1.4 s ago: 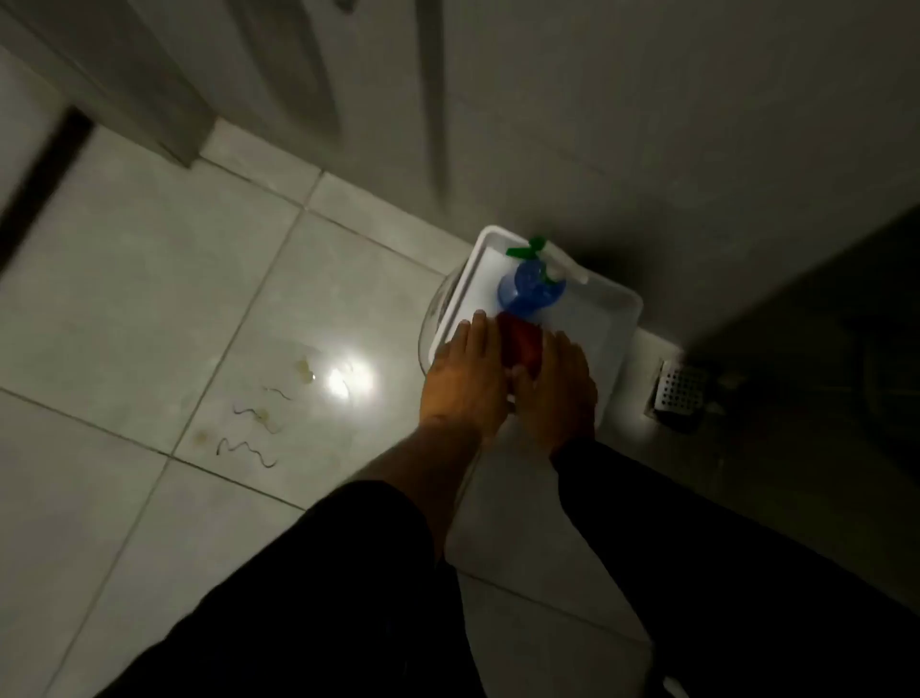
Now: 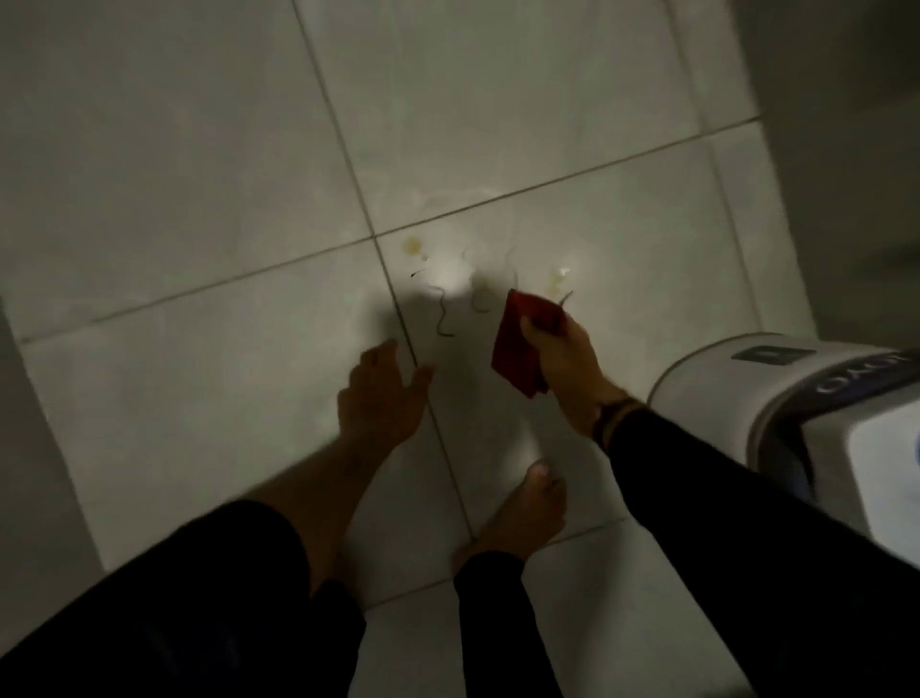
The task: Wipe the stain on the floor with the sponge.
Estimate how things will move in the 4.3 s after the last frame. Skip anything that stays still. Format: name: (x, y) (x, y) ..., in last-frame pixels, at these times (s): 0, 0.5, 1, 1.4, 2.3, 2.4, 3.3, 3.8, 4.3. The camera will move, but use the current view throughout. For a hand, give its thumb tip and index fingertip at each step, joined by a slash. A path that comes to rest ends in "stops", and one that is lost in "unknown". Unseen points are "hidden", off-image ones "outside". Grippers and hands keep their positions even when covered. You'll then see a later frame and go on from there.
red sponge cloth: (523, 341) (449, 241) (439, 284) (523, 300) (479, 232) (497, 248) (518, 320) (522, 241) (480, 317)
left hand: (428, 360)/(391, 340) (347, 340)/(325, 305) stops
right hand: (520, 328)/(513, 310) (433, 265)/(439, 208) (418, 313)/(430, 257) (499, 320)/(524, 278) (469, 263)/(484, 213) (484, 272)/(491, 224) (489, 333)/(516, 294) (495, 258)/(543, 217) (462, 324)/(476, 281)

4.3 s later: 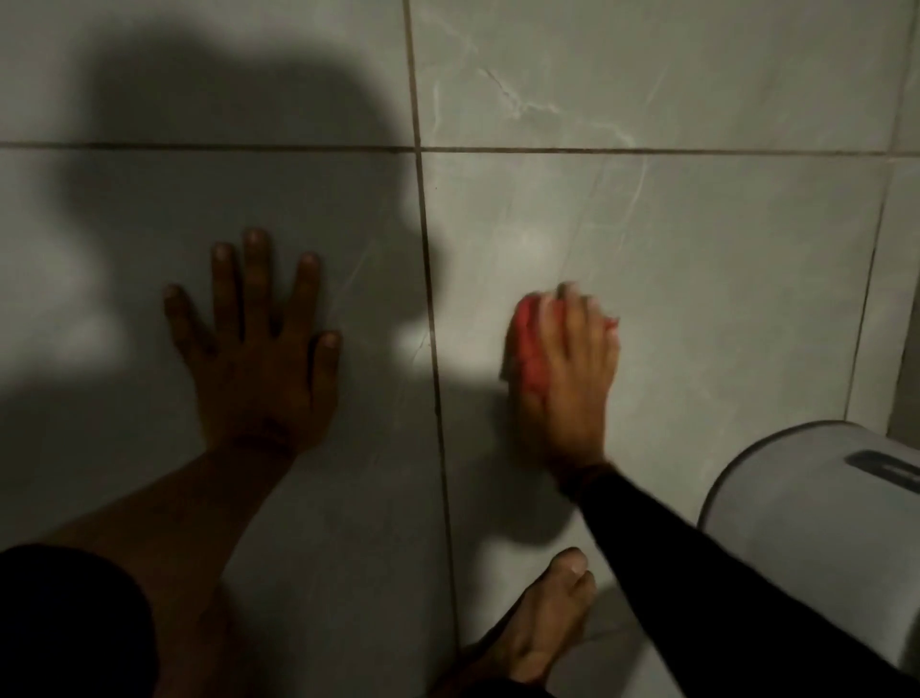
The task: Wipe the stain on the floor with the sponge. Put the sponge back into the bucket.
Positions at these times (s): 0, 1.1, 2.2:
red sponge cloth: (555, 340) (501, 328) outside
left hand: (322, 334)/(292, 256) (320, 330)/(292, 253) outside
right hand: (526, 344)/(558, 278) (465, 366)/(491, 282) outside

